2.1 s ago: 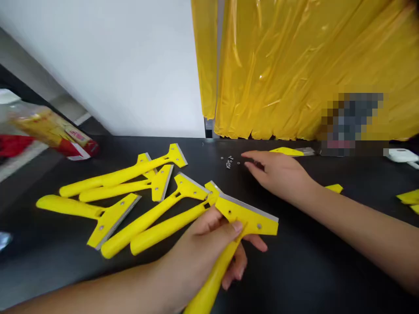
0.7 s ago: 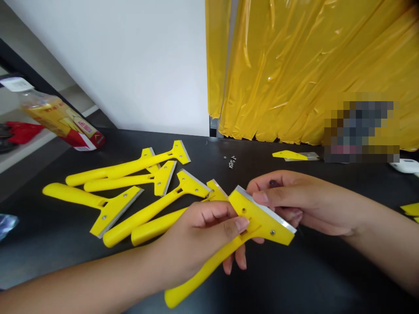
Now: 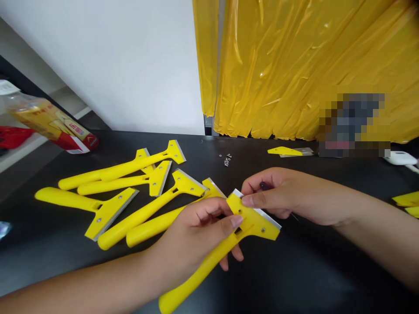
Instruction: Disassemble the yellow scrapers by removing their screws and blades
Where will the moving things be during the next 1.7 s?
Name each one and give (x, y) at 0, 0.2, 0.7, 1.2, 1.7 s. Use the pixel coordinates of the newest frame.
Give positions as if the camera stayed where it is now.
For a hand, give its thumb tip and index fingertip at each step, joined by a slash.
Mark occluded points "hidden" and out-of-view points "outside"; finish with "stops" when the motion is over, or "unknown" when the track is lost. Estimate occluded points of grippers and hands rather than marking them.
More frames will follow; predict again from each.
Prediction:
yellow scraper with blade: (221, 250) (220, 248) (221, 252) (226, 242) (224, 233)
small dark-handled screwdriver: (266, 187) (260, 186) (260, 159) (258, 150) (257, 151)
left hand: (248, 215)/(243, 225) (245, 212)/(239, 221) (245, 221)/(239, 227) (249, 216)/(240, 223) (241, 202)/(237, 216)
right hand: (239, 207)/(250, 212) (234, 205)/(246, 209) (260, 137)/(251, 153) (255, 145)/(258, 149) (251, 147)/(254, 150)

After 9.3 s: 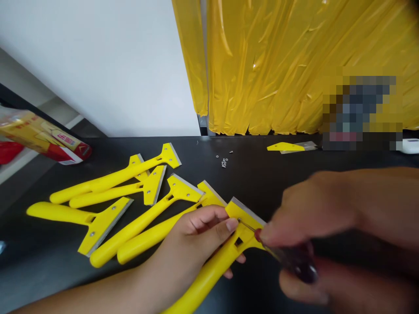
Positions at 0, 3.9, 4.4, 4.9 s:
yellow scraper with blade: (221, 260) (138, 202) stops
yellow scraper handle: hidden hidden (332, 216) (302, 231)
yellow scraper handle: hidden hidden (381, 196) outside
left hand: (244, 217)/(246, 229) (240, 276)/(252, 258) (237, 281)/(252, 268) (244, 285)/(260, 272)

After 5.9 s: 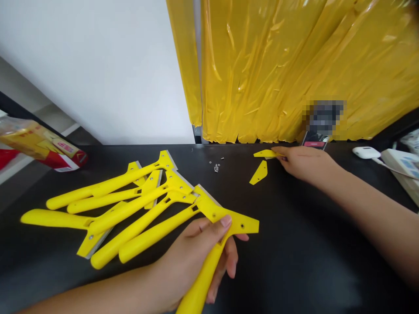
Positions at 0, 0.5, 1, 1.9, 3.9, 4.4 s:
small dark-handled screwdriver: hidden (308, 162) (304, 169) (289, 195) hidden hidden
yellow scraper handle: (211, 262) (212, 260) (212, 257) (206, 252) (208, 272) (208, 273)
yellow blade cover plate: (260, 173) (260, 173) (260, 173) (260, 173) (260, 174) (255, 197)
yellow blade cover plate: (268, 154) (286, 167) (291, 170) stops
steel scraper blade: (284, 155) (284, 155) (280, 163) (265, 203) (236, 228) (237, 229)
left hand: (232, 213)/(248, 244) (230, 215)/(232, 255) (229, 219)/(235, 247) (216, 202)/(246, 207) (237, 222)/(232, 247) (236, 222)/(234, 245)
right hand: (277, 162)/(279, 154) (294, 163)/(297, 165) unknown

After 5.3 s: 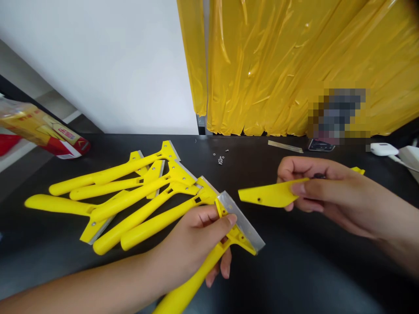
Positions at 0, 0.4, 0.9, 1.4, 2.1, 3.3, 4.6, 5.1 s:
small dark-handled screwdriver: hidden (276, 219) (271, 219) (268, 209) (262, 208) (261, 212) hidden (289, 214)
yellow scraper handle: (209, 263) (208, 260) (208, 257) (210, 254) (210, 257) (211, 255) (195, 231) (225, 298)
yellow blade cover plate: (274, 194) (235, 212) (228, 211) (230, 210) (231, 215) (232, 214) (294, 283) (303, 272)
steel scraper blade: (242, 221) (249, 233) (236, 209) (238, 209) (239, 210) (236, 208) (306, 278) (315, 267)
left hand: (238, 214)/(237, 237) (241, 215)/(242, 231) (235, 213)/(237, 227) (233, 208)/(236, 222) (236, 215)/(235, 224) (233, 216)/(235, 228) (255, 252)/(285, 234) (313, 301)/(290, 277)
right hand: (282, 186)/(288, 188) (247, 225)/(258, 233) (247, 220)/(243, 226) (244, 212)/(242, 221) (243, 217)/(248, 224) (239, 229)/(250, 229) (271, 208)/(287, 238) (273, 258)/(284, 244)

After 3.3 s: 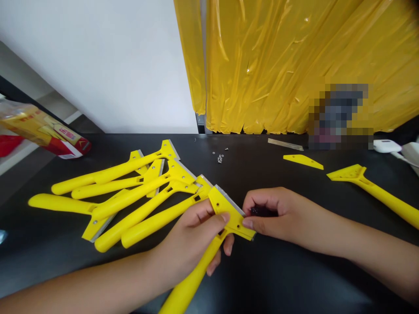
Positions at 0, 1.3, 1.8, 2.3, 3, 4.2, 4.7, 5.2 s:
small dark-handled screwdriver: (259, 210) hidden (286, 212) hidden hidden hidden hidden hidden
yellow scraper handle: (209, 252) (193, 229) (222, 294) (207, 251) (198, 243) stops
yellow blade cover plate: (230, 212) (291, 279) (298, 267) (235, 216) (221, 199) stops
steel scraper blade: (235, 206) (303, 274) (312, 264) (240, 206) (224, 189) stops
left hand: (232, 214)/(234, 225) (252, 249)/(282, 231) (309, 296)/(287, 273) (240, 216)/(236, 230) (229, 202)/(227, 215) (229, 202)/(227, 215) stops
right hand: (238, 226)/(249, 227) (267, 206)/(284, 235) (269, 255)/(281, 241) (243, 160)/(231, 160) (233, 179)/(234, 175) (246, 206)/(261, 215) (244, 201)/(249, 214) (245, 203)/(250, 213)

